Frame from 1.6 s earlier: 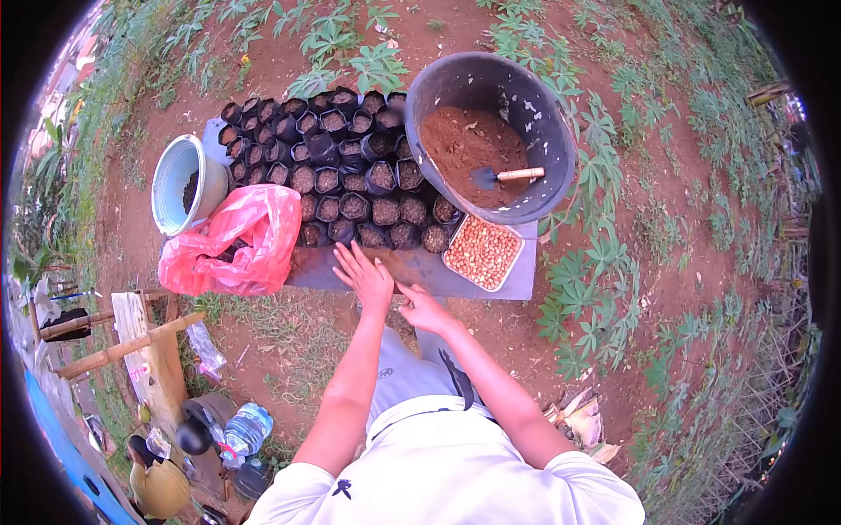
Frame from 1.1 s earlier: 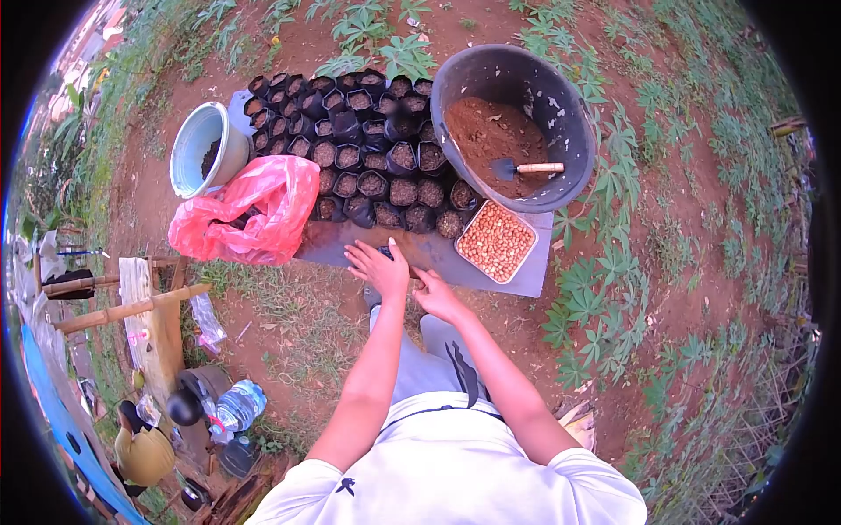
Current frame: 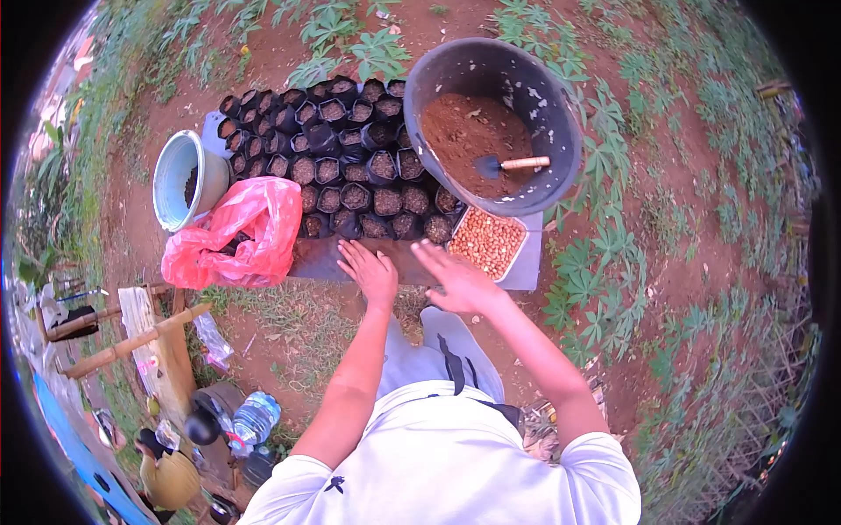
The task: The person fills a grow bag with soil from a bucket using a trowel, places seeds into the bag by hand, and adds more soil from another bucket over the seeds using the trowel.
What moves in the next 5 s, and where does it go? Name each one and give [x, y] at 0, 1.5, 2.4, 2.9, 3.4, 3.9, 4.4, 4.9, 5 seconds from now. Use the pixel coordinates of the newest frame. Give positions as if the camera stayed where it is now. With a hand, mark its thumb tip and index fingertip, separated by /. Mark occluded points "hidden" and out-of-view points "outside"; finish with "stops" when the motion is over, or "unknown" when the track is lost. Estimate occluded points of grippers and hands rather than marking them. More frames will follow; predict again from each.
left hand: [379, 254]/[351, 239] [387, 262]/[371, 244] [376, 251]/[348, 252] [378, 252]/[352, 243] [379, 255]/[343, 253] [374, 250]/[346, 251] [383, 251]/[353, 238] stops
right hand: [433, 292]/[420, 244] [452, 278]/[467, 241] unknown

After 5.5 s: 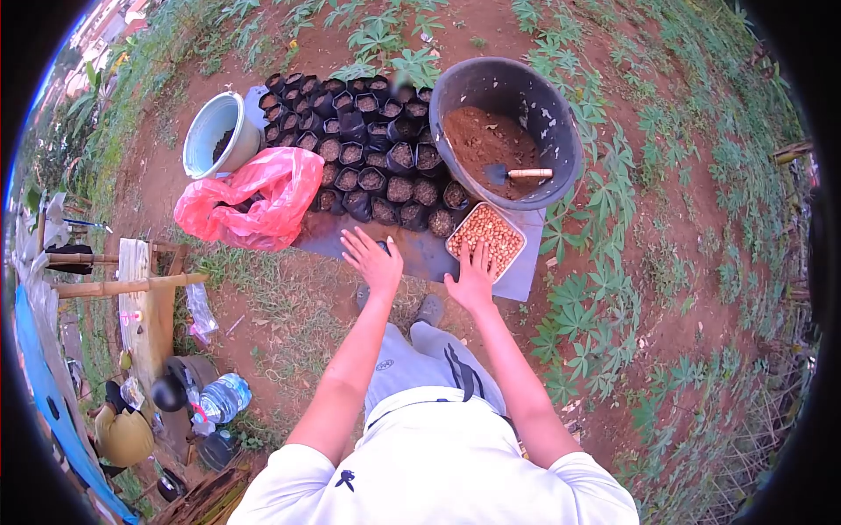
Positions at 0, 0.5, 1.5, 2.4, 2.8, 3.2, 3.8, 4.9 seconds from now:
small black plastic grow bag: [382, 247] hidden hidden [380, 248] [414, 259] [380, 237] [347, 245] [378, 239]
left hand: [391, 239]/[356, 226] [378, 239]/[353, 232] [379, 238]/[353, 227] [384, 244]/[358, 233] [421, 266]/[406, 245] [390, 241]/[372, 229] [357, 246]/[339, 233] [386, 231]/[359, 221]

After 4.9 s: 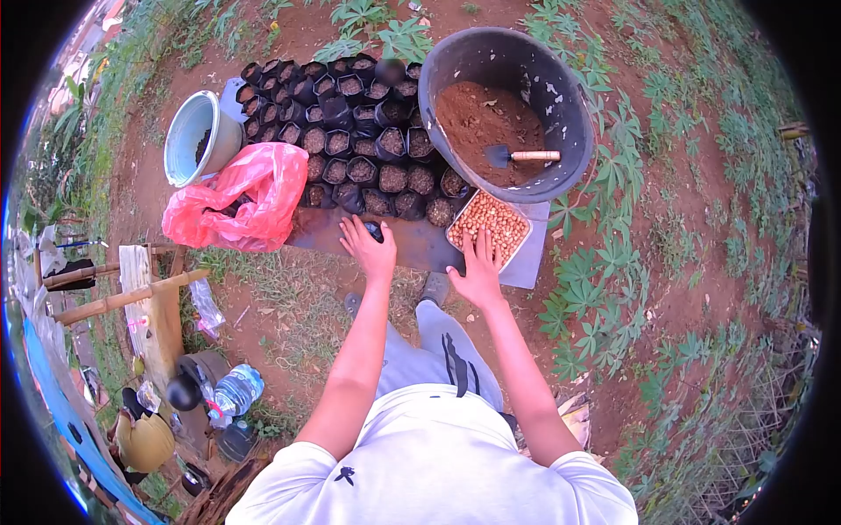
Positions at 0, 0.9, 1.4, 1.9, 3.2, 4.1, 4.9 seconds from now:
small black plastic grow bag: [373, 232] [392, 236] [386, 225] hidden hidden hidden [388, 232]
left hand: [382, 223]/[352, 214] [386, 234]/[368, 214] [390, 225]/[363, 215] [391, 227]/[367, 216] [386, 223]/[359, 214] [384, 225]/[355, 214] [398, 231]/[362, 216]

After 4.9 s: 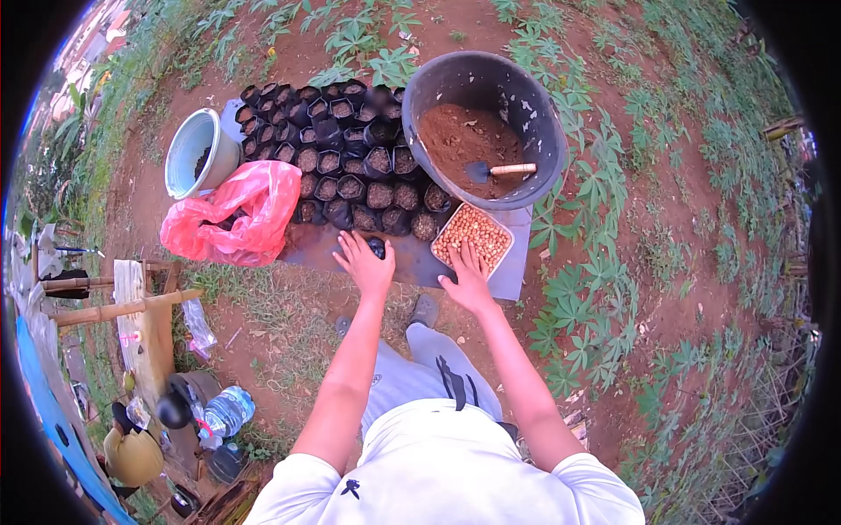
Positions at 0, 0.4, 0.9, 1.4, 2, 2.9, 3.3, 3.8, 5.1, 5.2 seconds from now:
left hand: [385, 245]/[351, 231] [381, 238]/[353, 230] [370, 235]/[342, 232] [365, 236]/[339, 230] [363, 234]/[336, 237] [380, 238]/[365, 239] [370, 236]/[358, 235] [357, 238]/[328, 234] stops

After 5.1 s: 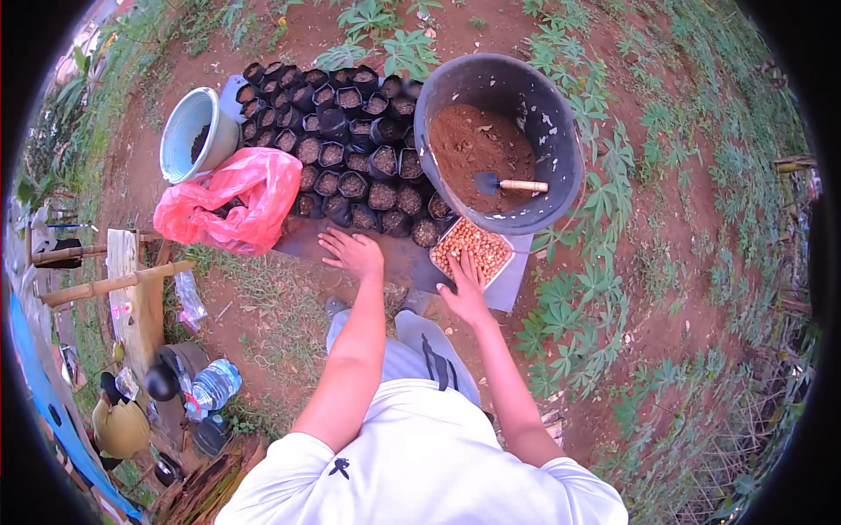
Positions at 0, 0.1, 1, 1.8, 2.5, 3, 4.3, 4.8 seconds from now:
left hand: [356, 234]/[327, 227] [354, 231]/[323, 231] [372, 246]/[347, 241] [361, 239]/[335, 228] [359, 240]/[337, 225] [364, 241]/[338, 236] [372, 236]/[341, 230] [365, 237]/[341, 227]

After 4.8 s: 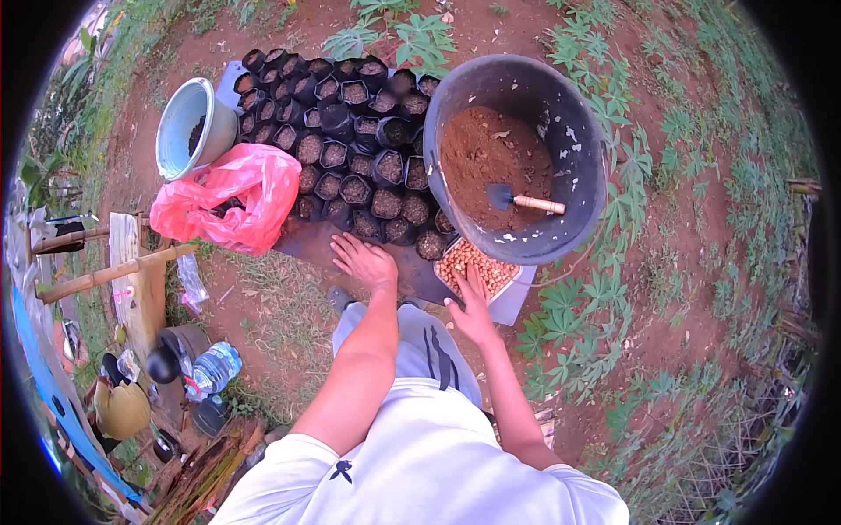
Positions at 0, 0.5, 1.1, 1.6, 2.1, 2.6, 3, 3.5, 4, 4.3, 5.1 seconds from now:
small black plastic grow bag: hidden hidden [373, 263] [371, 266] [362, 265] [363, 266] [360, 266] [353, 266] [345, 270] [318, 274] [358, 270]
left hand: [367, 244]/[342, 232] [370, 246]/[344, 232] [356, 262]/[345, 249] [361, 269]/[356, 260] [355, 274]/[349, 269] [353, 267]/[350, 262] [349, 258]/[347, 255] [346, 249]/[343, 247] [337, 243]/[356, 255] [324, 241]/[342, 253] [354, 234]/[381, 250]

